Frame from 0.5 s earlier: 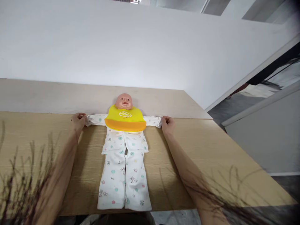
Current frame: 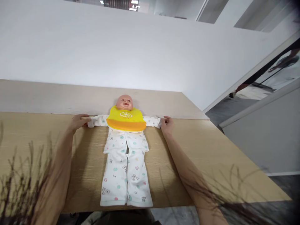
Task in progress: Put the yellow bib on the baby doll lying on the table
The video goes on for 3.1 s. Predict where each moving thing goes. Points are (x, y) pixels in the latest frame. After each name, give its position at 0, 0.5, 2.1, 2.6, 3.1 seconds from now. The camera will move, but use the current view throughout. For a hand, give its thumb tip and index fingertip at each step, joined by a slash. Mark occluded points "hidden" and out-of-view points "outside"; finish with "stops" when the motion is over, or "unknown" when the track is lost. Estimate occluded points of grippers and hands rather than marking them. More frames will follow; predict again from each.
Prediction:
left hand: (92, 120)/(89, 118) (89, 119)/(88, 116) (114, 108)/(114, 106) (115, 111)/(115, 106) (110, 109)/(109, 106)
right hand: (162, 118)/(163, 117) (163, 119)/(164, 118) (140, 112)/(140, 108) (137, 112)/(137, 106) (137, 112)/(137, 108)

